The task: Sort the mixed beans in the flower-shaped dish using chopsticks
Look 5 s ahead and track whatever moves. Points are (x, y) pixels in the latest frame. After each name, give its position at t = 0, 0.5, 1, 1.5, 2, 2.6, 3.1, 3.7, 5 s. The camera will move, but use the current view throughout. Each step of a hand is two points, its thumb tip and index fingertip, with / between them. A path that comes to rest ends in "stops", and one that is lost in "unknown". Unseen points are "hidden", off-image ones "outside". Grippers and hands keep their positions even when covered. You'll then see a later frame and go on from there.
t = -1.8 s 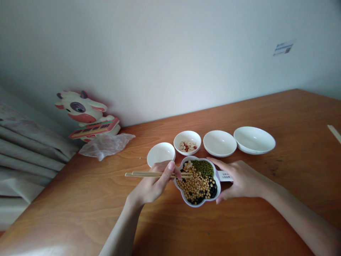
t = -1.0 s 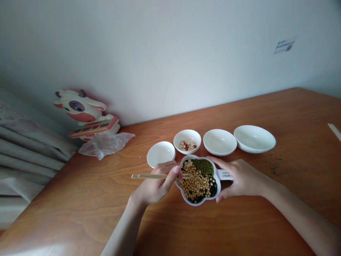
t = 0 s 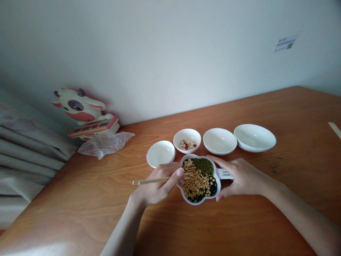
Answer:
pair of wooden chopsticks: (162, 179) (163, 177) (151, 178) (156, 161) (153, 174) (157, 177) (159, 177) (146, 175) (161, 176)
left hand: (182, 170)/(182, 184) (183, 168)/(181, 183) (168, 164)/(174, 175) (169, 144)/(177, 152) (167, 158)/(177, 169) (174, 164)/(179, 176) (176, 168)/(179, 178) (149, 163)/(166, 163) (177, 161)/(182, 172)

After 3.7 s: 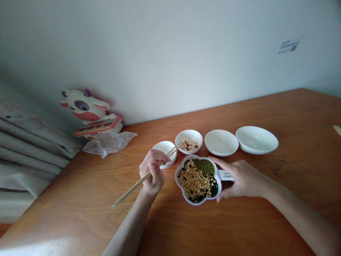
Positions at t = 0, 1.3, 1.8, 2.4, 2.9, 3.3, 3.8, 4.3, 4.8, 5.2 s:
pair of wooden chopsticks: (149, 174) (162, 175) (165, 177) (161, 177) (163, 178) (164, 179) (155, 174) (154, 166) (162, 172) (164, 170)
left hand: (152, 163)/(168, 163) (178, 161)/(183, 173) (182, 165)/(185, 175) (177, 163)/(182, 175) (181, 166)/(184, 176) (181, 166)/(184, 177) (169, 162)/(179, 170) (165, 150)/(176, 156) (176, 159)/(184, 169) (177, 157)/(185, 168)

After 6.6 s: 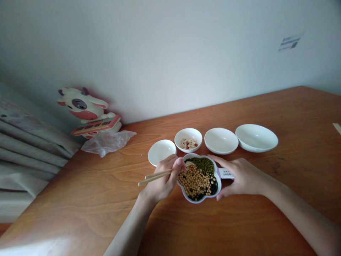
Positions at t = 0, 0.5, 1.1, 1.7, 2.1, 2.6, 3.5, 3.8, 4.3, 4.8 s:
pair of wooden chopsticks: (165, 174) (164, 178) (163, 180) (164, 186) (165, 183) (163, 182) (161, 179) (161, 179) (162, 180) (164, 183)
left hand: (180, 159)/(185, 172) (181, 163)/(186, 176) (183, 166)/(185, 177) (188, 172)/(185, 182) (189, 168)/(182, 178) (185, 166)/(184, 178) (185, 165)/(178, 176) (183, 164)/(181, 177) (186, 166)/(178, 178) (188, 167)/(182, 178)

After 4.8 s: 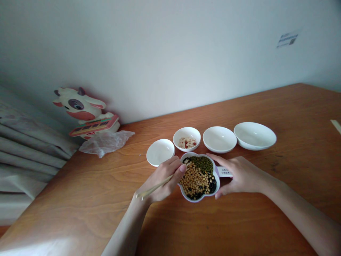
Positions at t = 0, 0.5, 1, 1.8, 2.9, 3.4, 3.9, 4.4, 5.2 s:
pair of wooden chopsticks: (163, 183) (162, 183) (151, 166) (151, 169) (156, 167) (157, 167) (159, 169) (155, 169) (150, 170)
left hand: (186, 166)/(180, 178) (184, 167)/(181, 178) (164, 149)/(169, 165) (169, 151)/(170, 167) (172, 155)/(175, 173) (173, 154)/(175, 171) (176, 157)/(176, 174) (174, 155)/(174, 172) (165, 150)/(170, 166)

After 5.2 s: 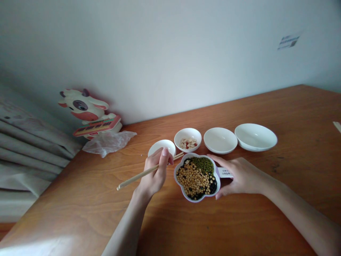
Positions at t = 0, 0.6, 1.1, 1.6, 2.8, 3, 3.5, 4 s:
pair of wooden chopsticks: (151, 170) (162, 173) (165, 172) (165, 173) (156, 168) (155, 157) (157, 157) (153, 177)
left hand: (166, 150)/(171, 166) (176, 156)/(180, 172) (177, 155)/(182, 171) (176, 156)/(181, 171) (168, 150)/(177, 163) (170, 137)/(177, 149) (169, 139)/(176, 152) (166, 156)/(174, 166)

